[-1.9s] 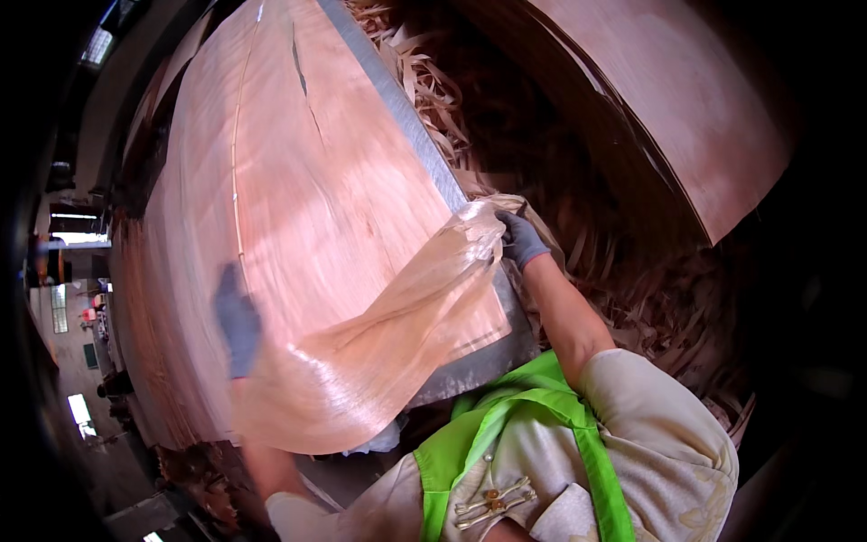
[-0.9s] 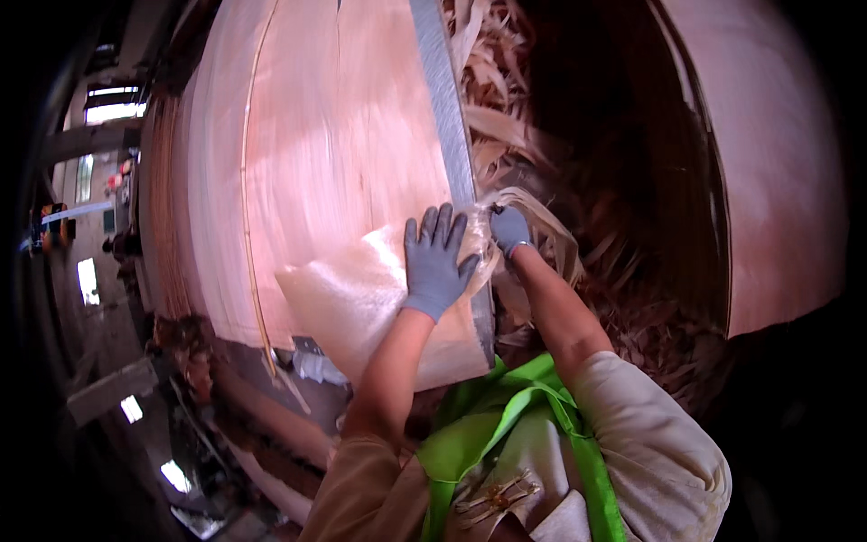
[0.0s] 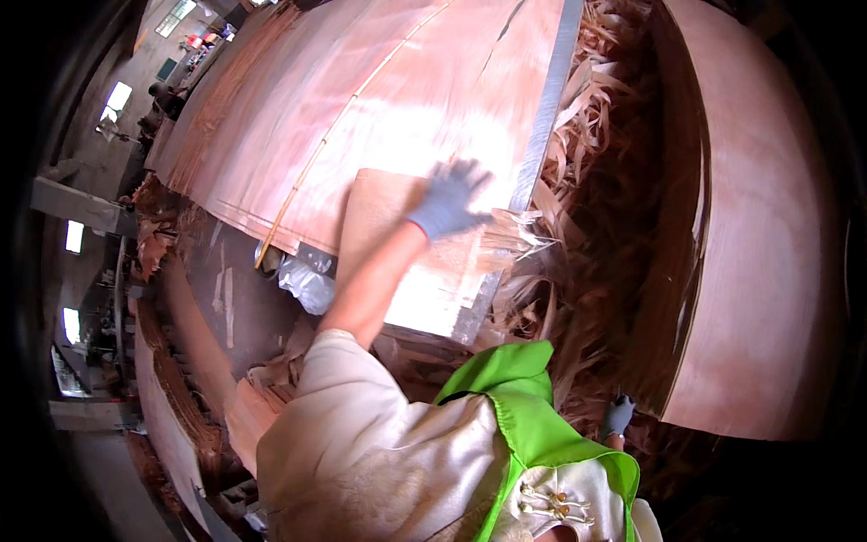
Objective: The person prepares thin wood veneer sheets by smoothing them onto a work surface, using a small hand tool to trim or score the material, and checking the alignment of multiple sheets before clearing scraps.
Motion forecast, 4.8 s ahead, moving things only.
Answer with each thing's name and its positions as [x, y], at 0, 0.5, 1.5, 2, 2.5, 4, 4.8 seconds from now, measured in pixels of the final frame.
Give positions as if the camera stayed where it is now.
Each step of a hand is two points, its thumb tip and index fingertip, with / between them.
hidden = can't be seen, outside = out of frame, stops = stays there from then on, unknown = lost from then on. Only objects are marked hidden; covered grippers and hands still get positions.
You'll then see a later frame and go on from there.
small thin wood veneer sheet: [420, 251] [430, 250] [574, 31] outside outside outside outside
left hand: [493, 215]/[492, 170] [411, 202]/[424, 185] outside [575, 48]/[564, 52] [488, 25]/[486, 31] [503, 31]/[514, 25] [489, 37]/[486, 34]
right hand: [613, 402]/[619, 396] [633, 384]/[633, 389] outside outside outside outside outside

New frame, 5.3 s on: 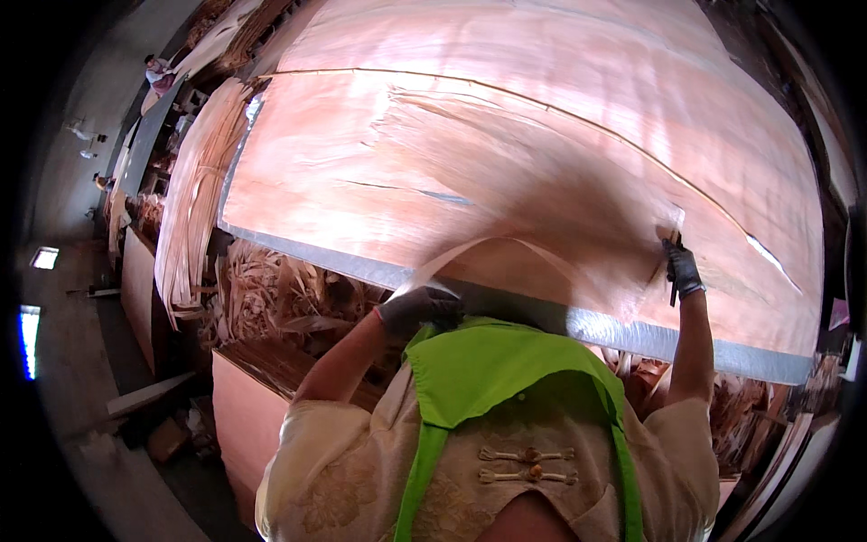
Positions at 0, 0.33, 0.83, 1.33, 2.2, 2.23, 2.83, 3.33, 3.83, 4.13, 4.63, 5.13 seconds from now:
small thin wood veneer sheet: [528, 196] [537, 197] [552, 204] [551, 193] [533, 213] [536, 216] [523, 217] [492, 210] stops
small dark utility knife: [676, 268] [671, 298] [682, 288] [683, 292] [670, 257] [670, 256] [659, 231] [591, 229] [376, 187] [362, 187] [496, 191] [648, 268]
left hand: [449, 312]/[461, 305] [438, 202]/[448, 206] [516, 228]/[522, 248] [507, 192]/[509, 201] [410, 187]/[415, 192] [408, 188]/[413, 189] [416, 219]/[402, 206] [362, 202]/[342, 191] [361, 192]/[343, 174] [361, 198]/[356, 180] [354, 201]/[350, 182] [353, 198]/[350, 179]
right hand: [664, 239]/[667, 253] [667, 277]/[662, 271] [678, 262]/[680, 270] [674, 266]/[675, 268] [659, 267]/[659, 269] [659, 266]/[659, 268] [651, 242]/[658, 228] [585, 233]/[583, 219] [387, 190]/[392, 189] [369, 197]/[375, 195] [507, 194]/[508, 193] [656, 281]/[653, 267]

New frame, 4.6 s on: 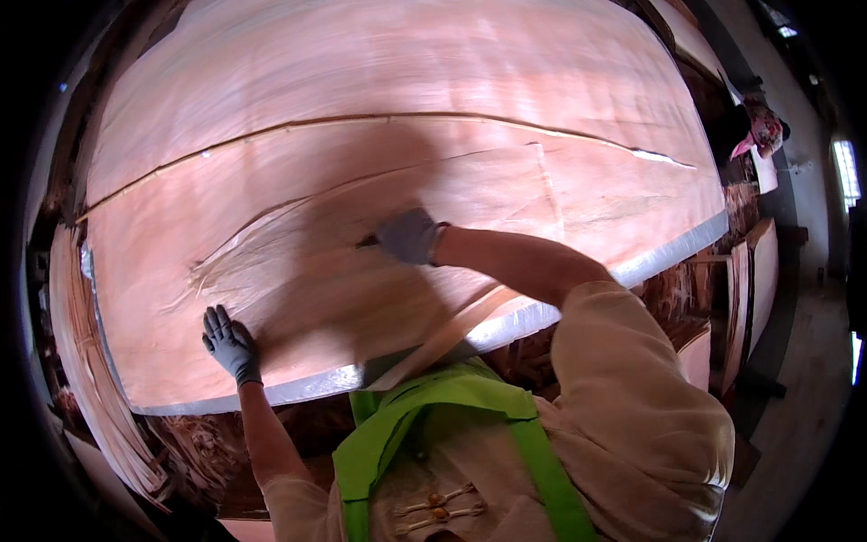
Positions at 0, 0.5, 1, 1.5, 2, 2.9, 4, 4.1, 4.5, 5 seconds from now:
small dark utility knife: [370, 241] [551, 233] [427, 247] [248, 303] [307, 301] [485, 261] [482, 178] [446, 181] [429, 160] [448, 223]
left hand: [232, 324]/[217, 306] [230, 322]/[216, 304] [232, 319]/[203, 310] [249, 323]/[221, 313] [249, 323]/[228, 309] [312, 314]/[297, 289] [313, 315]/[299, 289] stops
right hand: [383, 240]/[382, 236] [565, 241]/[556, 229] [436, 259]/[430, 243] [261, 317]/[263, 297] [323, 304]/[317, 289] [492, 260]/[485, 255] [491, 182]/[481, 159] [459, 183]/[444, 157] [448, 157]/[443, 149] [647, 320]/[658, 318]

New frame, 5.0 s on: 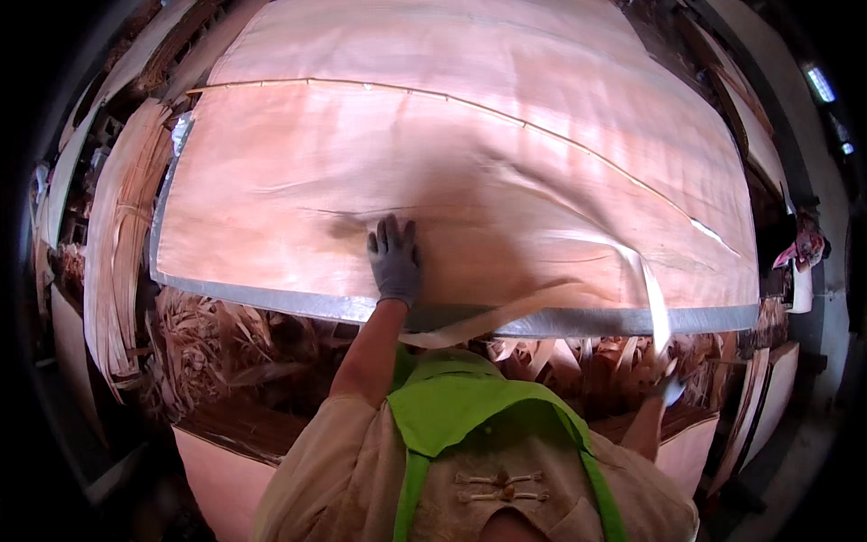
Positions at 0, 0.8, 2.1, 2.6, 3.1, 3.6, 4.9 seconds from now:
small dark utility knife: [551, 224] [544, 316] [494, 100] outside outside [242, 69] [377, 283]
white paper tape strip: hidden hidden outside outside outside [193, 18] [352, 245]
left hand: [423, 248]/[417, 222] [419, 243]/[418, 218] [292, 174]/[283, 154] [200, 170]/[197, 150] [191, 128]/[190, 112] outside [364, 204]/[368, 201]
right hand: [681, 373]/[690, 377] [555, 321]/[558, 310] [484, 99]/[482, 90] outside outside [224, 77]/[228, 83] [359, 283]/[357, 290]

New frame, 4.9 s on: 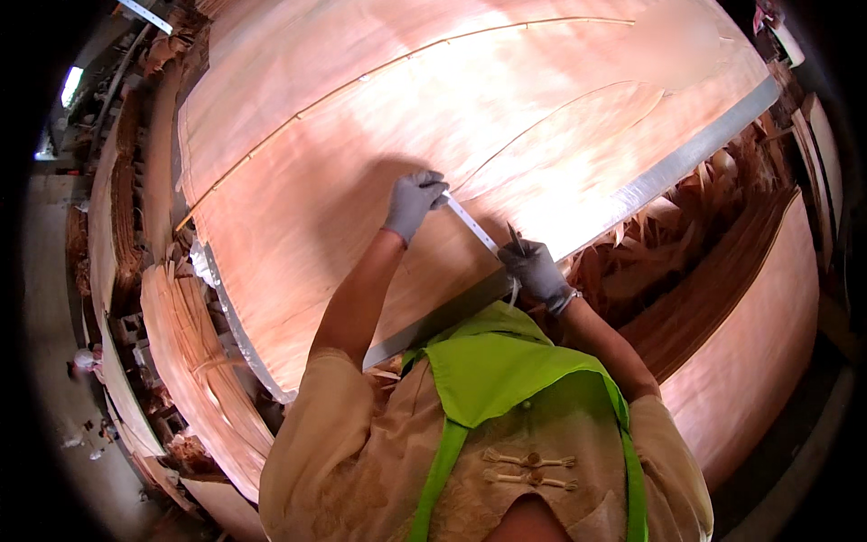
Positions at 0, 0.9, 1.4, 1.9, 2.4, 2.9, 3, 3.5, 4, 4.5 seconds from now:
small dark utility knife: [516, 240] [515, 222] [510, 233] [608, 147] [600, 196] [619, 82] [617, 81] [617, 139] [697, 141] [669, 98]
white paper tape strip: [471, 225] [476, 212] [477, 217] [584, 145] [599, 116] [612, 90] [612, 97] [613, 133] [691, 131] [685, 84]
left hand: [443, 184]/[442, 180] [453, 200]/[456, 178] [454, 214]/[473, 204] [531, 170]/[542, 151] [580, 170]/[587, 154] [580, 104]/[587, 86] [589, 107]/[597, 90] [600, 110]/[605, 93] [660, 112]/[651, 93] [653, 107]/[651, 98]
right hand: [501, 253]/[502, 261] [498, 233]/[497, 238] [486, 251]/[488, 236] [593, 161]/[591, 166] [592, 198]/[590, 192] [608, 92]/[609, 98] [606, 93]/[608, 99] [611, 145]/[608, 154] [694, 144]/[696, 141] [681, 107]/[675, 102]

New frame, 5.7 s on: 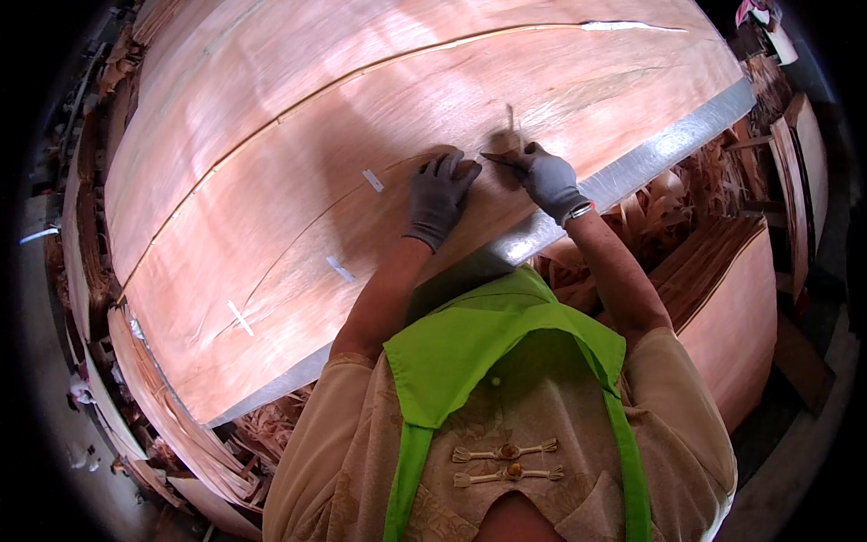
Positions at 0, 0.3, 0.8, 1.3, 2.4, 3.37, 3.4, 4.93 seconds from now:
small dark utility knife: [501, 159] [499, 155] [497, 157] [497, 158] [498, 158] [496, 140] [496, 140] [541, 233]
white paper tape strip: [520, 138] [523, 135] [501, 125] [504, 132] [502, 131] [476, 153] [477, 153] [484, 162]
left hand: [464, 186]/[475, 165] [463, 185]/[474, 167] [465, 183]/[474, 166] [464, 182]/[464, 163] [463, 182]/[473, 166] [465, 176]/[471, 168] [465, 176]/[471, 168] [340, 336]/[349, 329]
right hand: [520, 168]/[512, 159] [522, 165]/[512, 159] [517, 160]/[511, 154] [517, 168]/[511, 162] [516, 170]/[510, 163] [491, 159]/[492, 140] [491, 160]/[492, 140] [568, 196]/[559, 210]

